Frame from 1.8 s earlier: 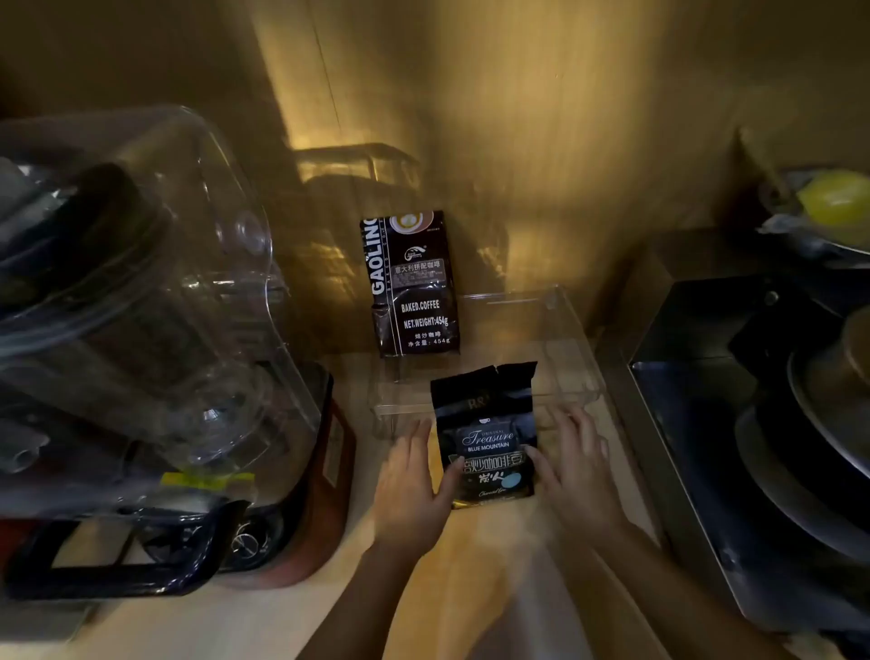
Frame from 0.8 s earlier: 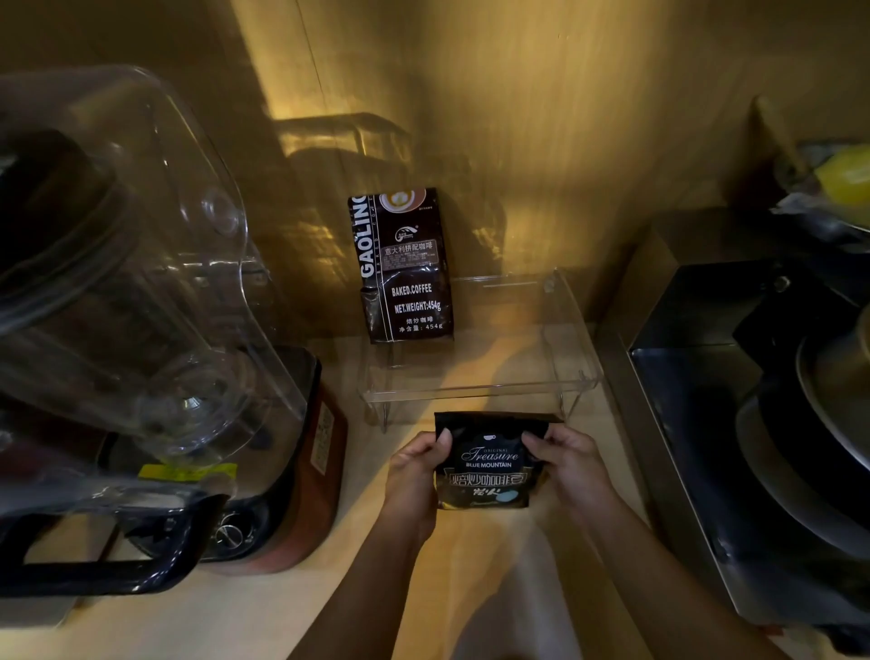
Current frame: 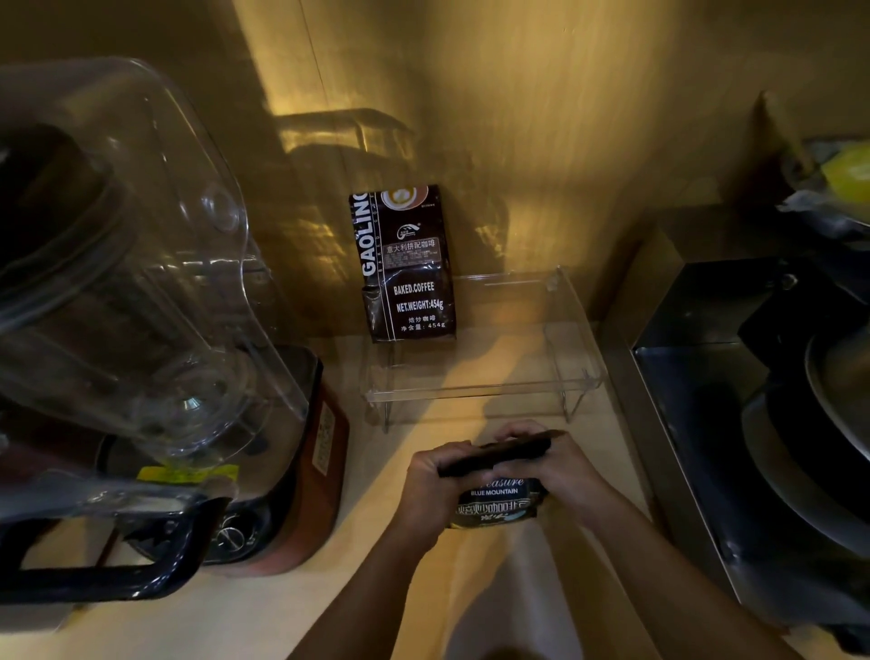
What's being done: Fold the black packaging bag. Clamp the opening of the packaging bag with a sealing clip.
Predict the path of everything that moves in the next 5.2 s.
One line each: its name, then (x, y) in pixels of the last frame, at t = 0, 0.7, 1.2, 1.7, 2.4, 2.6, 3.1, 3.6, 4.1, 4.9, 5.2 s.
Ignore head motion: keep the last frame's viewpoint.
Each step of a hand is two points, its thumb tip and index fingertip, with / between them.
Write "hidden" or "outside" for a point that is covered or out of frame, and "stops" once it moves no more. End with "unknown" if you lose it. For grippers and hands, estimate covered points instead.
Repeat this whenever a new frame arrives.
black Treasure coffee bag: (495, 487) (487, 469) (488, 471) (488, 459) (493, 446) (490, 441) (488, 448) (495, 462) (518, 469) (510, 469) (506, 470)
left hand: (493, 478)/(495, 457) (457, 443)/(474, 451) (452, 440)/(461, 445) (493, 477)/(446, 419) (460, 437)/(456, 441) (446, 426)/(428, 419) (457, 430)/(459, 410) (471, 433)/(469, 426) (511, 435)/(516, 437) (495, 443)/(502, 431) (496, 437)/(486, 443)
right hand: (498, 475)/(496, 444) (508, 433)/(496, 434) (519, 428)/(511, 434) (506, 487)/(503, 443) (510, 451)/(510, 437) (525, 427)/(544, 410) (534, 428)/(532, 409) (532, 433)/(524, 435) (532, 443)/(528, 442) (535, 438)/(532, 440) (529, 435)/(527, 437)

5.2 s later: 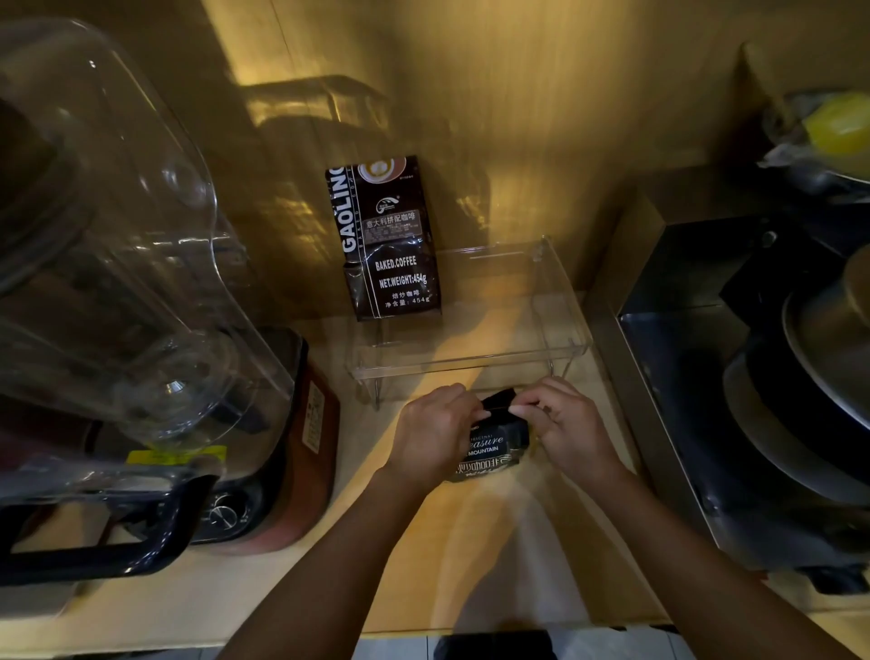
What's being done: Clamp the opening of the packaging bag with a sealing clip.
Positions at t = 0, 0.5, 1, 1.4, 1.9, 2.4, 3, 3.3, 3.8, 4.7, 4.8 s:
black Treasure coffee bag: (493, 438) (479, 440) (480, 439) (474, 435) (472, 430) (500, 431) (497, 427) stops
light blue sealing clip: (562, 457) (562, 457) (562, 457) (562, 457) (562, 457) (562, 457) (562, 457) (571, 455) (558, 405) (543, 403) (544, 405)
left hand: (482, 407)/(473, 413) (467, 413)/(467, 408) (460, 410)/(449, 416) (445, 406)/(425, 420) (424, 399)/(421, 407) (504, 394)/(507, 392) (506, 385)/(495, 399) (485, 400)/(508, 397) (489, 396)/(512, 391) (509, 378)/(510, 387) (510, 376)/(512, 389)
right hand: (515, 404)/(513, 405) (495, 402)/(496, 407) (497, 402)/(497, 407) (498, 401)/(499, 404) (504, 398)/(518, 406) (517, 390)/(532, 404) (556, 439)/(561, 436) (569, 463)/(572, 458) (558, 409)/(554, 407) (546, 417)/(539, 395) (544, 419)/(543, 401)

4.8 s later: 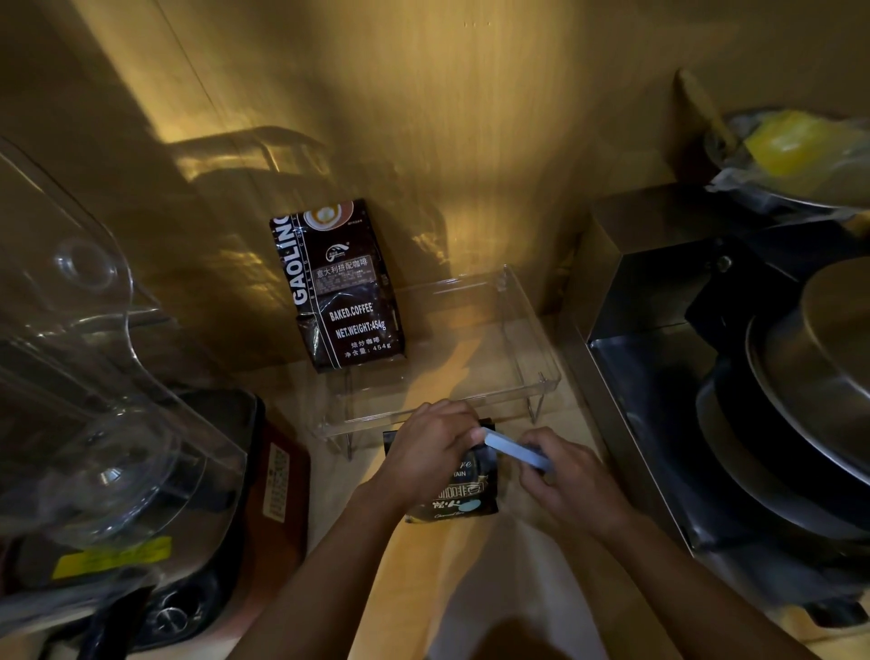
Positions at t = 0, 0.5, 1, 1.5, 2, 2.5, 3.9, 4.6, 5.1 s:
light blue sealing clip: (518, 450) (520, 450) (526, 431) (514, 437) (495, 438) (507, 437) (468, 453) (457, 455) (449, 452)
left hand: (480, 423)/(483, 436) (475, 412)/(476, 425) (451, 435)/(456, 430) (454, 437)/(463, 432) (453, 440)/(464, 441) (449, 442)/(464, 442) (467, 450)/(470, 450) (441, 440)/(443, 446) (455, 455)/(455, 424)
right hand: (520, 464)/(517, 445) (519, 462)/(527, 466) (538, 445)/(539, 445) (520, 450)/(515, 423) (483, 444)/(489, 435) (519, 442)/(521, 430) (476, 456)/(471, 434) stops

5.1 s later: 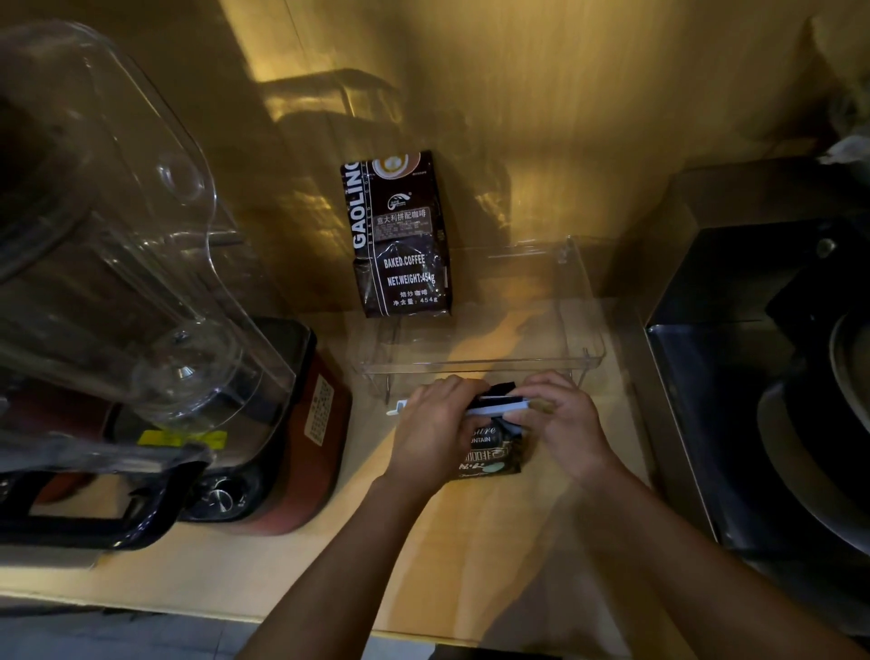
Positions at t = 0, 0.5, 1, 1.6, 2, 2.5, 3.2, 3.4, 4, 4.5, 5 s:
black Treasure coffee bag: (487, 441) (483, 437) (474, 435) (479, 430) (476, 430) (468, 430) (459, 430) (459, 428) (451, 432) (451, 430) (463, 428)
light blue sealing clip: (478, 407) (479, 408) (477, 406) (480, 402) (477, 404) (469, 402) (457, 404) (457, 401) (449, 401) (452, 400) (462, 396)
left hand: (484, 412)/(489, 382) (478, 404)/(472, 391) (461, 407)/(460, 389) (459, 400)/(460, 386) (456, 404)/(457, 392) (451, 402)/(440, 387) (428, 412)/(418, 398) (429, 404)/(418, 393) (428, 404)/(416, 400) (426, 399)/(419, 393) (441, 428)/(421, 386)
right hand: (505, 415)/(507, 393) (506, 411)/(502, 396) (498, 404)/(502, 392) (494, 410)/(494, 389) (493, 407)/(497, 399) (491, 401)/(497, 393) (471, 401)/(478, 393) (469, 398)/(475, 387) (460, 410)/(462, 401) (460, 412)/(459, 400) (473, 414)/(480, 371)

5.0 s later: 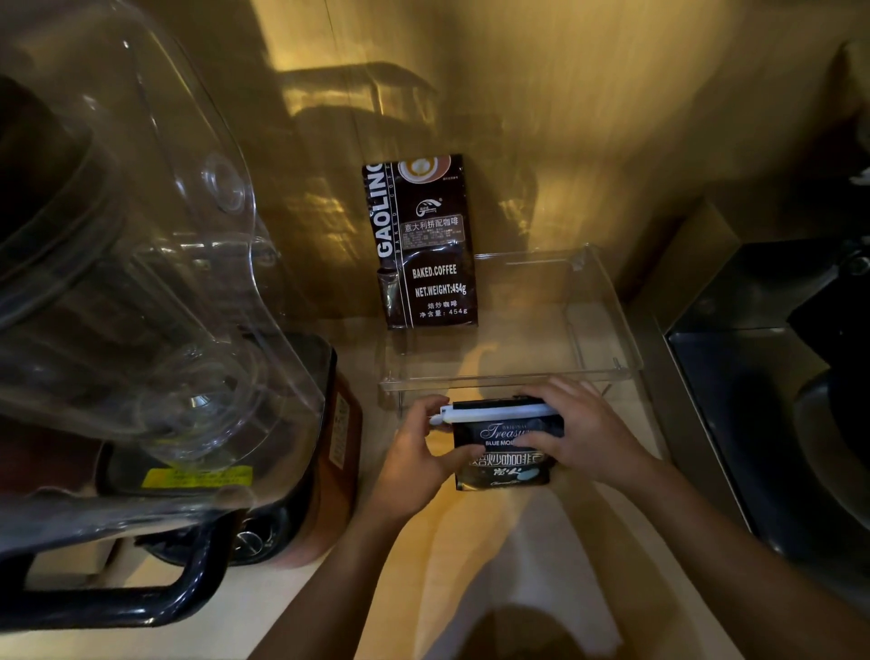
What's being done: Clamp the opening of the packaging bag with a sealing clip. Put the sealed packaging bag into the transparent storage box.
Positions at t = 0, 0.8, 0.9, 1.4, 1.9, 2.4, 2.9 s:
black Treasure coffee bag: (503, 445) (504, 450) (504, 450) (558, 370) (565, 308) (558, 267) (546, 231)
light blue sealing clip: (499, 412) (505, 429) (502, 427) (565, 323) (560, 262) (554, 222) (540, 186)
left hand: (480, 447)/(454, 402) (493, 500)/(476, 438) (494, 500)/(476, 436) (521, 429)/(505, 352) (536, 345)/(510, 312) (558, 282)/(515, 272) (545, 237)/(493, 233)
right hand: (513, 431)/(515, 385) (525, 499)/(512, 439) (521, 502)/(514, 435) (557, 437)/(560, 358) (572, 357)/(592, 296) (560, 314)/(580, 264) (545, 277)/(564, 230)

